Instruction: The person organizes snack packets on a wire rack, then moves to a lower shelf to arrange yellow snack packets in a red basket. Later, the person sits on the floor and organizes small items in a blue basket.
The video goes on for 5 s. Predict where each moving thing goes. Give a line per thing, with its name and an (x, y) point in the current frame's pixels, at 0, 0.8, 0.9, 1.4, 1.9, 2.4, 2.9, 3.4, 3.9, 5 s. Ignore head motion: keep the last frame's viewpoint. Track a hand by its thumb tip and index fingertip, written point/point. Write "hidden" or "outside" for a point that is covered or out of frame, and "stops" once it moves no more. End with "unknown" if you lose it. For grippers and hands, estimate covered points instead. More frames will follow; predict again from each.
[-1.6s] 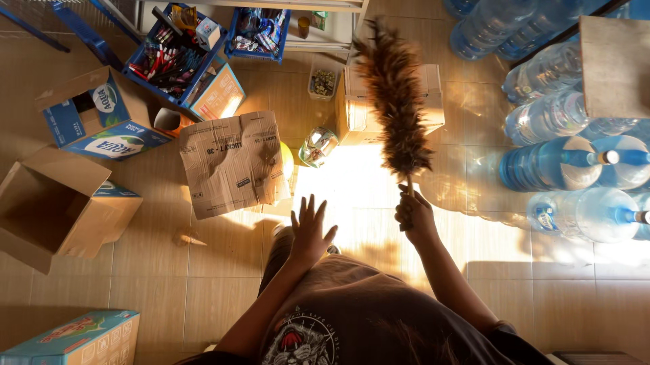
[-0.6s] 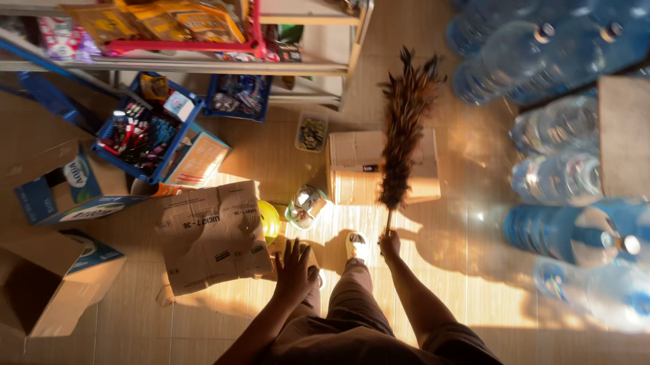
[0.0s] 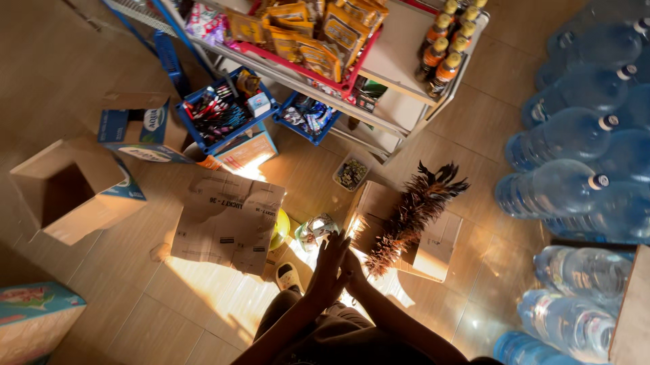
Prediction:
brown feather duster: (409, 220) (431, 200) stops
yellow Setia Bali snack packet: (345, 30) (345, 30) (345, 30) (345, 30) (345, 30) (340, 29) (336, 28) (333, 16) (333, 12) (347, 10)
left hand: (350, 272)/(346, 242) (209, 225)/(184, 200) (222, 224)/(195, 196) (197, 210)/(195, 197) (263, 105)/(247, 90) (274, 51)/(256, 29) (277, 48)/(262, 22) (276, 55)/(272, 29) (281, 53)/(275, 29) (324, 53)/(327, 32)
right hand: (344, 238)/(334, 230) (284, 222)/(294, 191) (273, 213)/(283, 182) (284, 157)/(290, 122) (322, 81)/(326, 59) (338, 62)/(341, 54) (338, 55)/(342, 54) (336, 44)/(339, 44) (336, 43)/(342, 39) (361, 28)/(366, 22)

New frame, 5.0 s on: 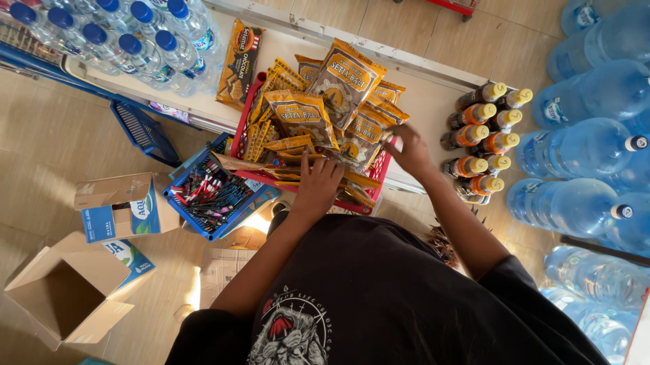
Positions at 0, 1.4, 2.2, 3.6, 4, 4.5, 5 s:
yellow Setia Bali snack packet: (343, 82) (343, 82) (343, 82) (353, 90) (381, 107) (363, 119) (362, 122)
yellow Setia Bali snack packet: (364, 137) (372, 123) (369, 129) (361, 144) stops
left hand: (340, 187)/(342, 165) (342, 196)/(348, 149) (343, 188)/(347, 148) (359, 202)/(354, 157) (371, 175)/(355, 142) (363, 175)/(348, 148) (362, 176)/(348, 148)
right hand: (380, 144)/(383, 132) (374, 164)/(363, 161) (384, 125)/(393, 109) (369, 97)/(369, 93) (407, 105)/(403, 102) (380, 112)/(380, 110) (386, 101)/(385, 95)

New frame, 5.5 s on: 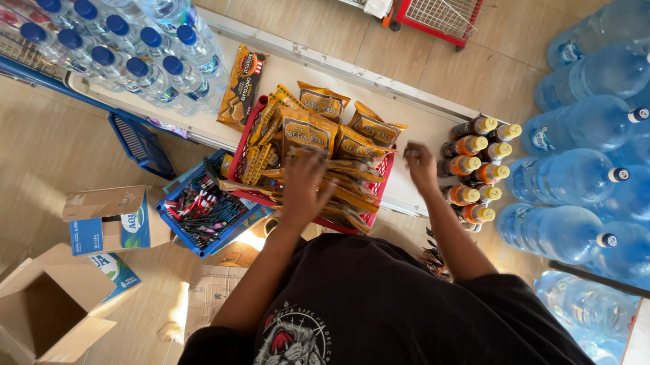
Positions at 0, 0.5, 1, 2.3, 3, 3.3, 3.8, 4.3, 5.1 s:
red plastic basket: (311, 164) (316, 168) (314, 166) (313, 164) (355, 150) (355, 149) (352, 149) stops
yellow Setia Bali snack packet: hidden (241, 190) (241, 190) (241, 190) (241, 190) (241, 190) (285, 179) (265, 172) (327, 171)
left hand: (335, 180)/(325, 161) (251, 146)/(233, 142) (250, 139)/(240, 143) (240, 146)/(240, 160) (278, 136)/(277, 146) (276, 140)/(275, 140) (281, 145)/(278, 142) (267, 151)/(273, 149) (297, 175)/(299, 173)
right hand: (406, 153)/(408, 144) (379, 189)/(377, 189) (376, 188)/(374, 187) (379, 193)/(379, 189) (418, 179)/(414, 177) (429, 187)/(428, 180) (315, 195)/(320, 188) (286, 187)/(290, 180) (348, 178)/(347, 179)

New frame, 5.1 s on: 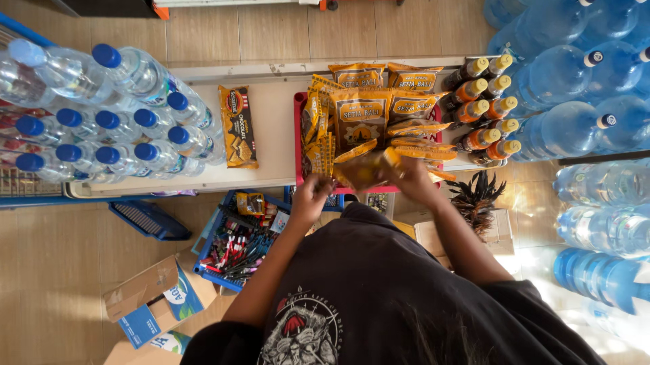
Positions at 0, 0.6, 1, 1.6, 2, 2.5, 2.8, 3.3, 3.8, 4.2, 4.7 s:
yellow Setia Bali snack packet: (366, 170) (364, 109) (364, 110) (360, 110) (358, 122) (374, 140) (376, 138) (380, 137) (369, 125) (369, 125) hidden
yellow Setia Bali snack packet: (360, 120) hidden hidden hidden hidden hidden (365, 111) (359, 72) (349, 101) (378, 79) (366, 124)
left hand: (332, 185)/(332, 182) (342, 159)/(347, 153) (348, 152)/(356, 145) (362, 160)/(348, 137) (364, 161)/(359, 149) (367, 160)/(357, 145) (368, 160)/(357, 146) (370, 158)/(361, 144) (350, 164)/(331, 148) (338, 167)/(318, 152) (329, 163)/(304, 152)
right hand: (382, 168)/(380, 169) (383, 117)/(379, 106) (385, 118)/(380, 107) (368, 148)/(365, 142) (370, 110)/(362, 92) (377, 103)/(368, 103) (367, 109)/(363, 102) (379, 63)/(377, 51) (358, 92)/(348, 85) (395, 73)/(392, 65) (379, 116)/(377, 104)

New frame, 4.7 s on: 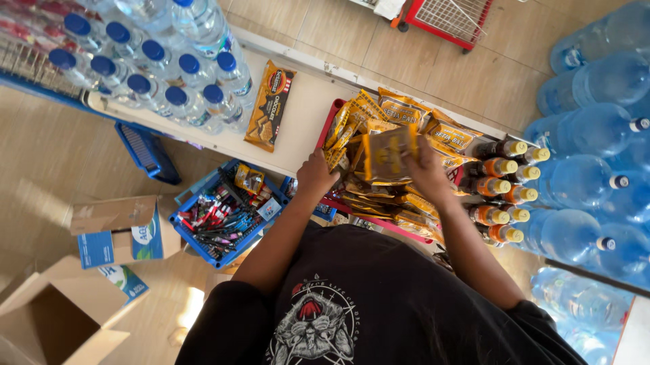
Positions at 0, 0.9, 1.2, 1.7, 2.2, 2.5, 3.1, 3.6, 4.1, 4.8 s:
yellow Setia Bali snack packet: (389, 155) (363, 164) hidden hidden hidden hidden hidden hidden hidden hidden
yellow patterned snack packet: (368, 107) (368, 107) (368, 107) (366, 109) (366, 113) (366, 112) (366, 104) (350, 113) (365, 113) (365, 113)
left hand: (339, 175)/(320, 154) (332, 171)/(321, 141) (352, 142)/(342, 110) (341, 137)/(324, 107) (338, 143)/(328, 143) (333, 146)/(329, 146) (343, 141)/(328, 120) (349, 157)/(347, 134) (346, 155)/(347, 131) (340, 172)/(337, 148)
right hand: (405, 154)/(408, 141) (356, 142)/(362, 134) (380, 139)/(382, 138) (378, 151)/(378, 134) (381, 152)/(377, 145) (369, 142)/(374, 134) (372, 113)/(376, 104) (361, 122)/(353, 113) (393, 146)/(395, 135) (387, 171)/(387, 169)

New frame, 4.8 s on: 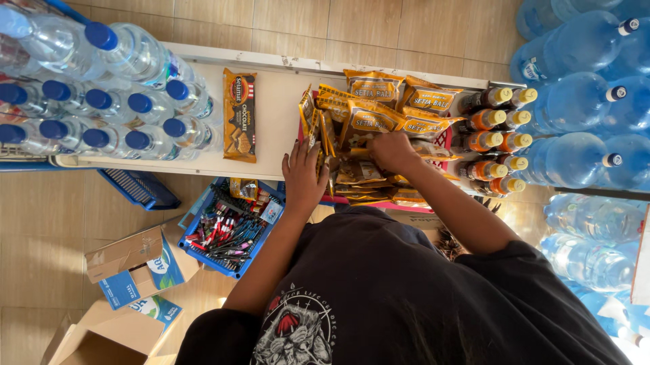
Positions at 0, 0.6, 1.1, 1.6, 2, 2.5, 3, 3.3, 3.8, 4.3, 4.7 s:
left hand: (326, 167)/(316, 144) (325, 191)/(317, 166) (325, 203)/(320, 180) (306, 209)/(302, 186) (310, 208)/(304, 186) (302, 210)/(297, 190) (312, 206)/(307, 185) stops
right hand: (373, 152)/(374, 149) (340, 141)/(345, 135) (376, 158)/(375, 157) (377, 148)/(382, 143) (356, 130)/(363, 118) (348, 136)/(352, 120) (368, 156)/(365, 143) (377, 150)/(374, 137) (367, 150)/(365, 125) (375, 170)/(373, 164) (353, 164)/(360, 149)

